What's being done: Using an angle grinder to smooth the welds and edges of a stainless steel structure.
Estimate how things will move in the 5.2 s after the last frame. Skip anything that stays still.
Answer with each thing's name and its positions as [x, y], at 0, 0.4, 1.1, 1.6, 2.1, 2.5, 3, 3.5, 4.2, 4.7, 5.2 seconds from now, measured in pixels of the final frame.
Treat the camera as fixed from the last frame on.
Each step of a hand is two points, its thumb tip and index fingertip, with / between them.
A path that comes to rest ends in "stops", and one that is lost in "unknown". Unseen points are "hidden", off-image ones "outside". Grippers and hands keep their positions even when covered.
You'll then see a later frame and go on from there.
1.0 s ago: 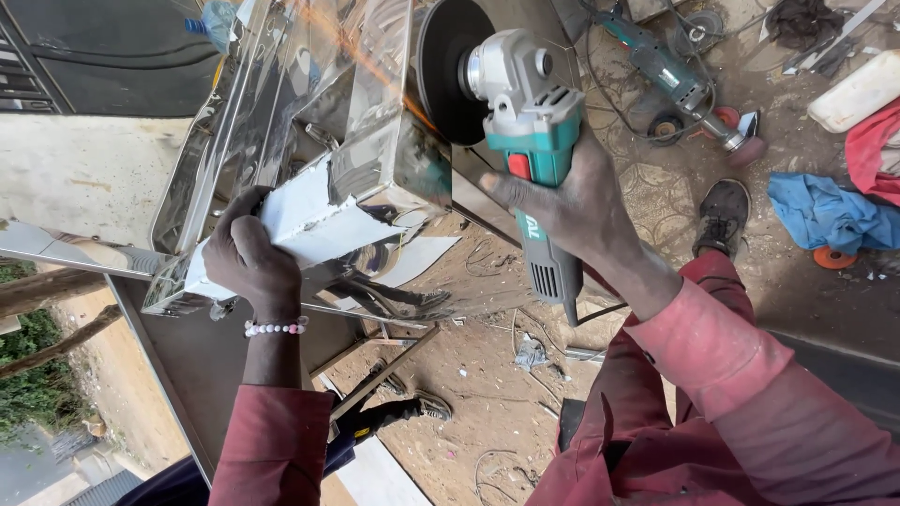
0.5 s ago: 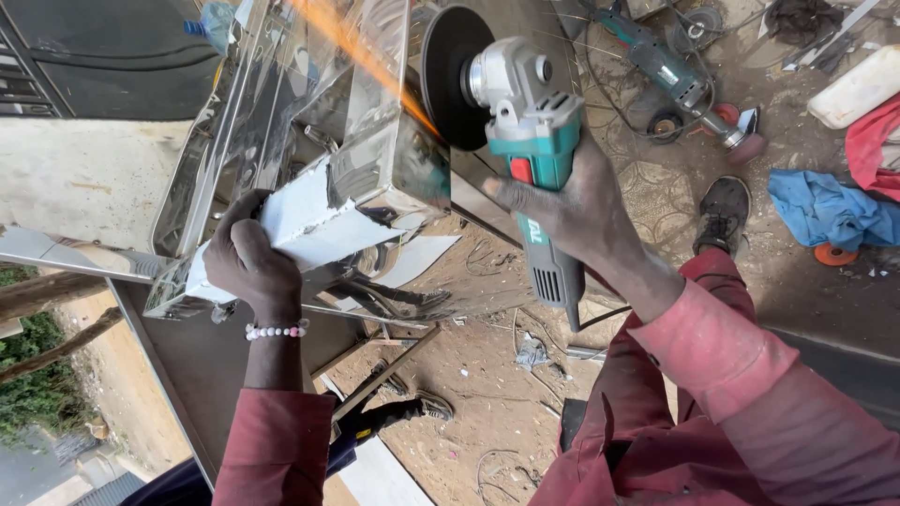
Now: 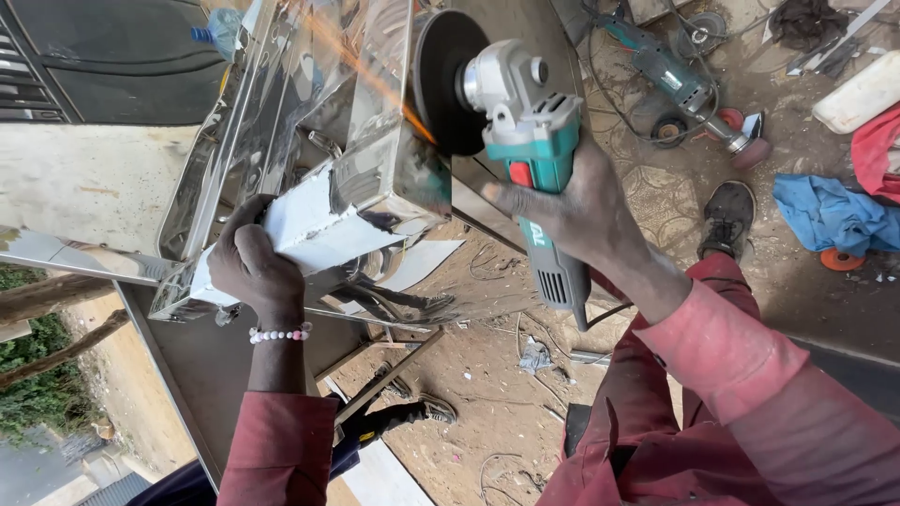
teal and silver angle grinder with black disc: [532, 149] [517, 122] [529, 136] [509, 114] [510, 112] [507, 122] [525, 132] [576, 171] [537, 153] [536, 157] [523, 142]
left hand: [247, 236]/[273, 200] [247, 240]/[276, 207] [250, 239]/[277, 204] [248, 239]/[273, 203] [249, 236]/[274, 201] [246, 239]/[273, 204] [245, 237]/[272, 203] [244, 237]/[271, 203] [243, 236]/[270, 202] [240, 233]/[267, 199] [234, 220]/[264, 188]
right hand: [492, 195]/[510, 151] [472, 167]/[485, 118] [485, 183]/[521, 111] [466, 168]/[505, 108] [467, 164]/[498, 130] [470, 184]/[491, 136] [484, 183]/[503, 139] [535, 213]/[574, 157] [496, 197]/[528, 138] [494, 199]/[530, 148] [483, 190]/[521, 124]

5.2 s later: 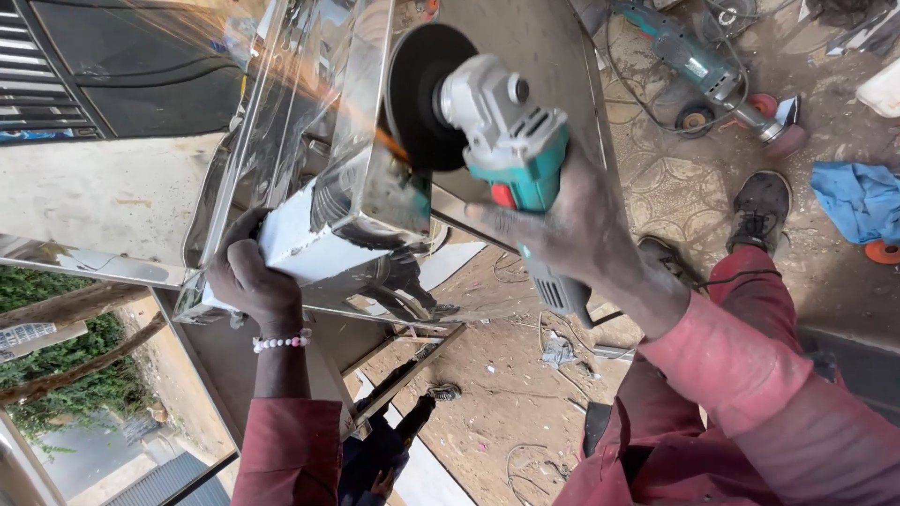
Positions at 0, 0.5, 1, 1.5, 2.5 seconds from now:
teal and silver angle grinder with black disc: [517, 164] [510, 155] [504, 146] [496, 147] [675, 172]
right hand: [476, 217]/[517, 143] [470, 205]/[510, 141] [467, 198]/[512, 119] [457, 202]/[492, 134] [637, 217]/[650, 180]

